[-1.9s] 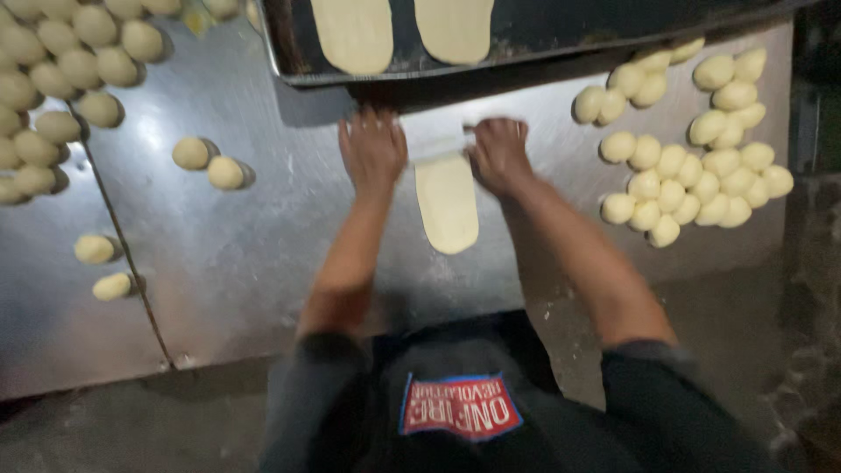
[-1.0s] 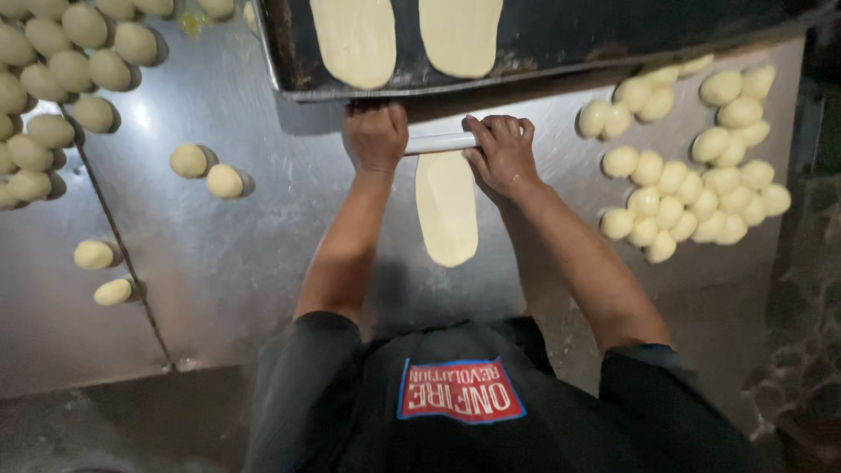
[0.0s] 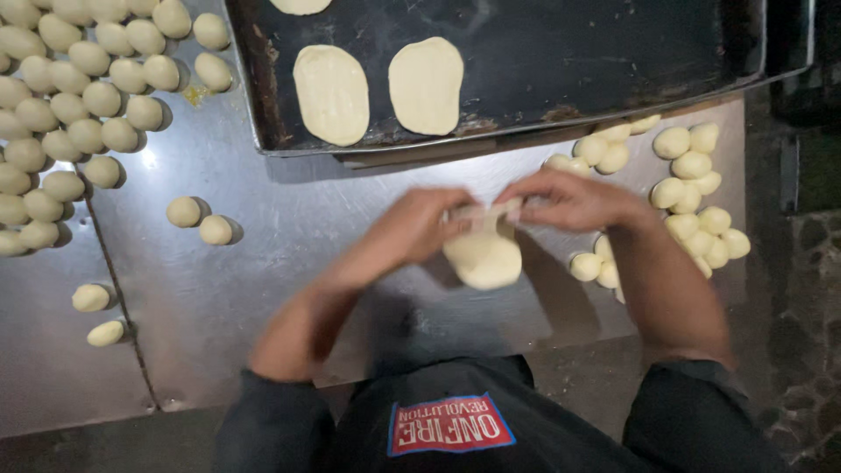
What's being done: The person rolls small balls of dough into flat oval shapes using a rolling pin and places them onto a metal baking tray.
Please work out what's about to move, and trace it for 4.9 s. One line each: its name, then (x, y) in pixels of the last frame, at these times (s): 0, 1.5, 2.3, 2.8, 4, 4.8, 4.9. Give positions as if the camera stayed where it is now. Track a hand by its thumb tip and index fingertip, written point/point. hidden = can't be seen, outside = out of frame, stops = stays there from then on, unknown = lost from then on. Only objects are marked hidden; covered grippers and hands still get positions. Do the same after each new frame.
piece of dough: (482, 247) (521, 63) (527, 128) stops
piece of dough: (577, 168) (577, 168) (436, 254) (485, 281) (441, 284) (444, 270) (446, 266)
piece of dough: (559, 166) (559, 166) (419, 241) (330, 298) (264, 332) stops
left hand: (473, 225)/(477, 208) (512, 59)/(525, 15) (348, 268)/(336, 232) (363, 326)/(339, 303) (320, 360)/(303, 344) (459, 311)/(453, 277) (456, 302)/(450, 267)
right hand: (518, 221)/(495, 212) (516, 65)/(524, 17) (435, 266)/(434, 245) (471, 311)/(481, 291) (437, 311)/(439, 277) (441, 312)/(444, 278) (455, 301)/(452, 266)

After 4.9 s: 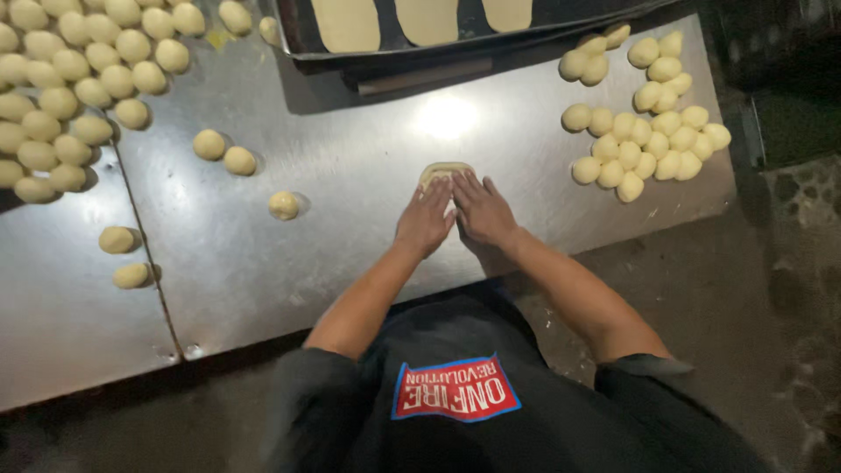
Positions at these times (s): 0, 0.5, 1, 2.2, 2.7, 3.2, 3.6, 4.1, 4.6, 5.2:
white rolling pin: (424, 76) (424, 76) (406, 123) (437, 217) (426, 176) (449, 255) (414, 159) (415, 135) (416, 112) (416, 112)
piece of dough: (445, 180) (439, 200) (436, 219) (435, 195) (436, 206) (440, 212) (429, 216) (433, 231) (501, 162) (566, 25)
left hand: (459, 203)/(450, 175) (452, 235)/(444, 206) (446, 269)/(445, 241) (407, 216)/(392, 190) (396, 160)/(387, 132) (427, 274)/(415, 247) (374, 130)/(370, 138) (411, 169)/(403, 162) (500, 81)/(503, 71) outside
right hand: (457, 211)/(451, 176) (454, 235)/(449, 207) (439, 132)/(437, 116) (468, 198)/(469, 178) (458, 171)/(451, 154) (483, 258)/(479, 241) (448, 159)/(442, 138) (426, 181)/(425, 161) (540, 83)/(521, 83) outside

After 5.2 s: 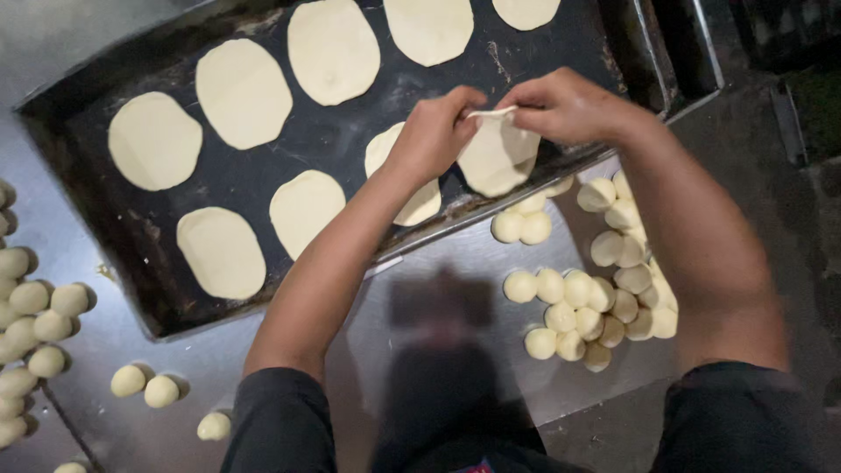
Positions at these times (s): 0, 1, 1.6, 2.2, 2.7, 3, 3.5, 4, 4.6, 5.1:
white rolling pin: (384, 265) (384, 265) (384, 265) (384, 265) (384, 265) (384, 265) (384, 265) (384, 265) (376, 337) (382, 313)
piece of dough: (498, 152) (503, 123) stops
piece of dough: (214, 427) (214, 427) (263, 466) (376, 423) (400, 373) (411, 349) (406, 373) (398, 356) (399, 378) (391, 364)
left hand: (476, 121)/(476, 100) (342, 367)/(339, 350) outside outside outside (373, 446)/(370, 431) (413, 383)/(404, 359) (426, 399)/(415, 372) (391, 418)/(380, 399) (346, 315)/(338, 293)
right hand: (516, 119)/(502, 108) (408, 279)/(402, 277) (277, 442)/(263, 435) (389, 407)/(379, 395) (397, 399)/(395, 359) (400, 367)/(400, 334) (423, 383)/(415, 357) (427, 403)/(418, 373) (417, 341)/(404, 325) (412, 321)/(401, 305)

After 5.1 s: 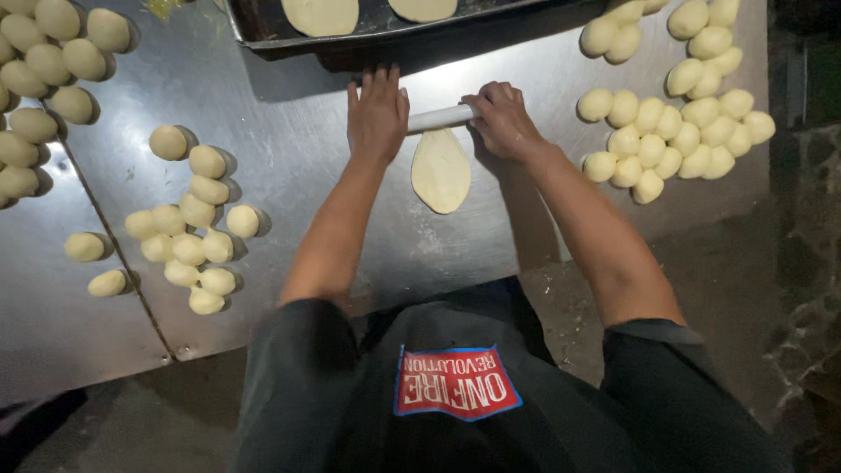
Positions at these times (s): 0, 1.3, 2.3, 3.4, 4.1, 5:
white rolling pin: (435, 120) (431, 134) (413, 87) stops
piece of dough: (440, 168) (436, 181) (413, 172) outside outside outside
left hand: (404, 95)/(396, 72) (388, 97)/(378, 77) (403, 160)/(391, 137) outside outside (338, 211)/(331, 191)
right hand: (474, 124)/(466, 104) (472, 137)/(469, 116) (417, 162)/(411, 128) unknown

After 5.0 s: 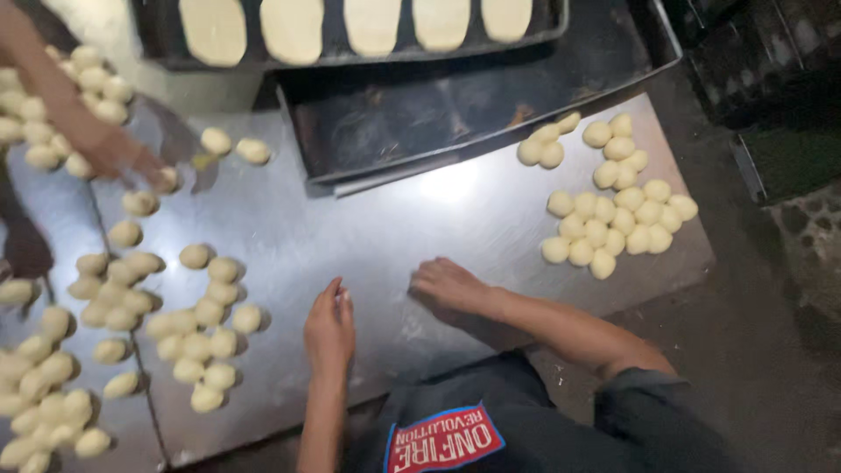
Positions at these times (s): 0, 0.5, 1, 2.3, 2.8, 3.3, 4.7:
white rolling pin: (398, 173) (398, 173) (398, 173) (400, 313) (401, 272) (419, 331) (395, 294)
piece of dough: hidden (420, 295) (426, 293) (415, 307) (407, 291) (410, 304) (402, 321)
left hand: (343, 298)/(336, 282) (340, 408)/(332, 391) (378, 380)/(372, 360) (390, 336)/(375, 314) (370, 264)/(359, 242) (390, 338)/(374, 315) (368, 288)/(357, 265)
right hand: (430, 291)/(418, 280) (420, 312)/(416, 285) (417, 326)/(421, 293) (437, 302)/(425, 287) (435, 272)/(424, 255) (447, 329)/(444, 308) (425, 292)/(418, 277)

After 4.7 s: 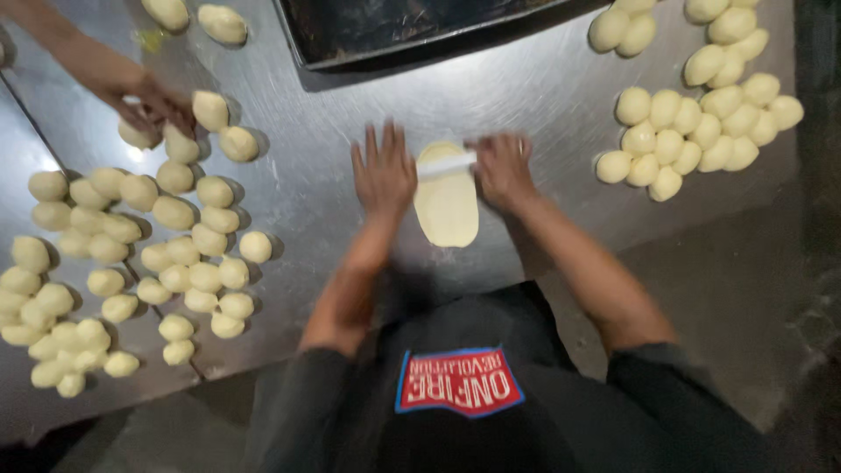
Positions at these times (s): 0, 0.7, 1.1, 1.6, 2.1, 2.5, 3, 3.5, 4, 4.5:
white rolling pin: (440, 164) (436, 65) stops
piece of dough: (445, 196) (445, 218) (404, 103) outside (367, 3) outside stops
piece of dough: (635, 34) (635, 34) (635, 34) (635, 34) (635, 34) (635, 34) (591, 84) (504, 209) (467, 246) (474, 224)
piece of dough: (608, 29) (608, 29) (608, 29) (608, 29) (608, 29) (608, 29) (580, 41) (619, 61) (665, 85) (640, 51)
left hand: (410, 154)/(398, 124) (427, 189)/(427, 187) (395, 77)/(395, 55) outside outside outside (324, 202)/(305, 173) (467, 250)/(444, 212) (475, 238)/(473, 224) (426, 249)/(441, 227)
right hand: (475, 165)/(469, 145) (452, 191)/(448, 182) (438, 62)/(419, 61) outside outside outside (581, 96)/(598, 84) (501, 211)/(497, 197) (717, 111)/(732, 92) (484, 221)/(472, 203)

